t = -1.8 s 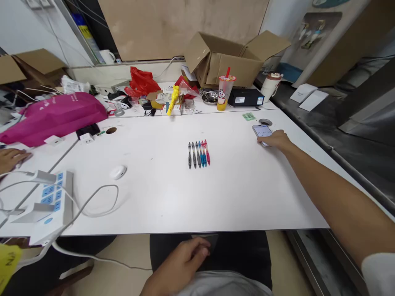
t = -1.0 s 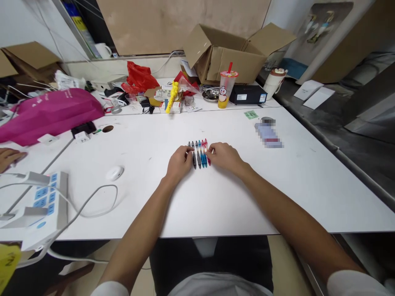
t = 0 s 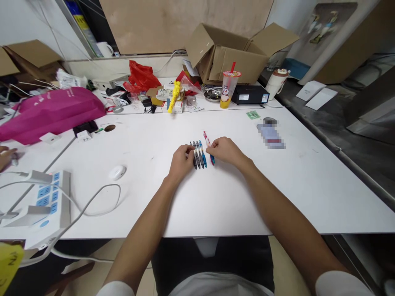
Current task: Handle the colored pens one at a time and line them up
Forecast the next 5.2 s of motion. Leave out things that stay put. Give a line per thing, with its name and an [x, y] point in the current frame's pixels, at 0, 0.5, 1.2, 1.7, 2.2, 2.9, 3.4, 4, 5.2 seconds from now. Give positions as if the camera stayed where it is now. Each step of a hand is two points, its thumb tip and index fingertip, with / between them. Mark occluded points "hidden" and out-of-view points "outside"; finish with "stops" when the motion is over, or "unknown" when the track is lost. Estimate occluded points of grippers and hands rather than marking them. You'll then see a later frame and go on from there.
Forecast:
pen with pink top and blue grip: [209, 149] [199, 153] [196, 151] [198, 152] [192, 149] [185, 149] [175, 145] [191, 150] [202, 154]
left hand: [193, 151]/[196, 150] [197, 146]/[198, 147] [191, 142]/[190, 147] [191, 142]/[191, 148] [176, 140]/[179, 147] [182, 141]/[183, 147] [170, 139]/[174, 144] [187, 141]/[187, 148] [197, 146]/[196, 150]
right hand: [208, 152]/[213, 154] [207, 156]/[206, 167] [209, 153]/[210, 151] [208, 155]/[207, 154] [214, 153]/[211, 150] [209, 153]/[210, 159] [216, 149]/[215, 154] [211, 152]/[212, 158] [208, 158]/[208, 155]

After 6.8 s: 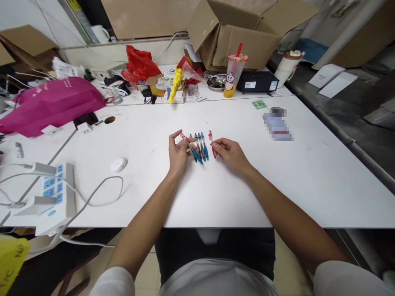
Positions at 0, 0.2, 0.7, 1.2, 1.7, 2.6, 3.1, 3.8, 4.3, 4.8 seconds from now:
pen with pink top and blue grip: [192, 149] [193, 147] [209, 143] stops
red pen: [212, 144] [212, 144] [212, 144] [212, 144] [211, 143] [203, 140] [201, 144] [199, 143] [198, 142] [193, 139]
left hand: [188, 135]/[183, 133] [191, 136]/[184, 131] [194, 141]/[194, 135] [195, 147]/[202, 143] [210, 161]/[210, 148] [197, 137]/[197, 133] [197, 137]/[197, 140] [197, 136]/[196, 139] [195, 136]/[196, 140] [180, 133]/[183, 137]
right hand: [213, 144]/[213, 149] [209, 151]/[214, 159] [211, 153]/[217, 164] [209, 154]/[212, 157] [214, 150]/[218, 155] [210, 148]/[214, 154] [207, 151]/[208, 154] [210, 147]/[211, 141] [210, 146]/[208, 144] [220, 140]/[216, 142]

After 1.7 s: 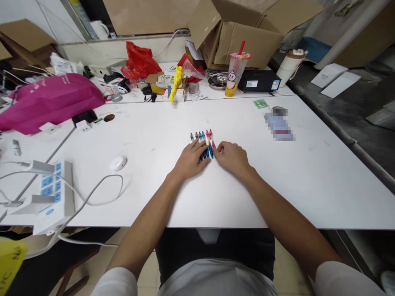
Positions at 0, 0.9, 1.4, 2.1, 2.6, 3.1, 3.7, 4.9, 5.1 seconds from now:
red pen: [213, 142] [205, 139] [204, 144] [201, 143] [200, 142] [195, 138] [191, 138] stops
left hand: [210, 161]/[211, 148] [197, 137]/[198, 132] [198, 137]/[198, 139] [197, 135]/[197, 139] [195, 135]/[197, 140] [181, 132]/[184, 137] [189, 132]/[187, 137] [193, 133]/[190, 138] [188, 132]/[186, 137]
right hand: [215, 150]/[219, 154] [211, 148]/[215, 153] [208, 151]/[209, 153] [211, 147]/[211, 140] [211, 146]/[209, 143] [221, 139]/[217, 142] [213, 142]/[215, 149] [216, 141]/[213, 146] [216, 143]/[213, 142]

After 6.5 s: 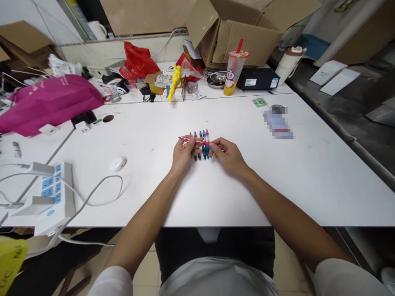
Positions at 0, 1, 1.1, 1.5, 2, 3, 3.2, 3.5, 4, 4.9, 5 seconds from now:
red pen: [197, 141] [198, 141] [199, 141] [197, 142] [197, 143] [194, 147] [195, 147] [196, 144] [214, 143] stops
left hand: [197, 136]/[194, 139] [194, 134]/[192, 138] [194, 134]/[192, 138] [195, 135]/[193, 138] [196, 135]/[193, 138] [192, 135]/[183, 130] [193, 136]/[184, 131] [198, 138]/[183, 125] [196, 142]/[201, 144] [206, 159]/[206, 141] [206, 159]/[207, 145]
right hand: [210, 145]/[209, 148] [210, 145]/[210, 150] [210, 144]/[210, 152] [208, 147]/[209, 153] [207, 149]/[205, 155] [213, 141]/[209, 145] [213, 142]/[211, 148] [204, 158]/[212, 165] [215, 152]/[221, 161] [209, 157]/[203, 152] [209, 157]/[204, 152]

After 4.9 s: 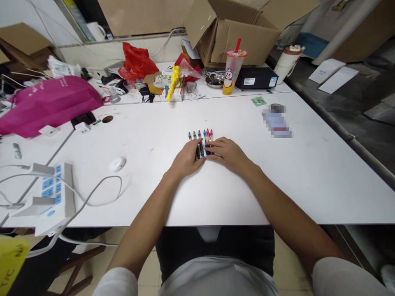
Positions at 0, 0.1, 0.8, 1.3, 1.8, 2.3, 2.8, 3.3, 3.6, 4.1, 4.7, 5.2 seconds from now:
blue pen: [206, 143] [206, 143] [206, 141] [209, 135] [198, 138] [199, 142] [196, 140] [198, 143] [195, 142] [185, 138] [179, 136] [183, 137]
left hand: [206, 158]/[205, 141] [205, 158]/[206, 144] [205, 160]/[206, 149] [206, 159]/[207, 149] [188, 132]/[194, 134] [193, 134]/[194, 138] [192, 133]/[192, 137] [193, 133]/[193, 139] [187, 132]/[188, 138] [180, 130]/[181, 136] [174, 129]/[178, 135] [179, 130]/[182, 135]
right hand: [208, 156]/[203, 151] [208, 157]/[203, 152] [212, 154]/[208, 152] [222, 137]/[221, 140] [217, 141]/[216, 141] [209, 148]/[208, 147] [209, 146]/[209, 139] [209, 148]/[207, 145] [211, 147]/[207, 142] [219, 143]/[215, 142] [219, 136]/[218, 145] [217, 139]/[218, 143]

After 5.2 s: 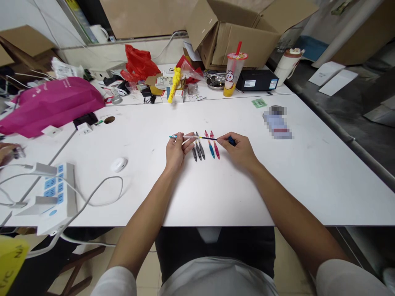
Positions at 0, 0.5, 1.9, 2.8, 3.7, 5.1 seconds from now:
blue pen: [185, 137] [196, 142] stops
left hand: [181, 131]/[184, 136] [193, 134]/[194, 139] [194, 135]/[194, 138] [194, 135]/[191, 139] [195, 137]/[184, 133] [194, 136]/[190, 137]
right hand: [218, 140]/[219, 144] [213, 146]/[213, 144] [213, 148]/[212, 142] [210, 146]/[211, 145] [210, 145]/[212, 157] [208, 146]/[208, 156]

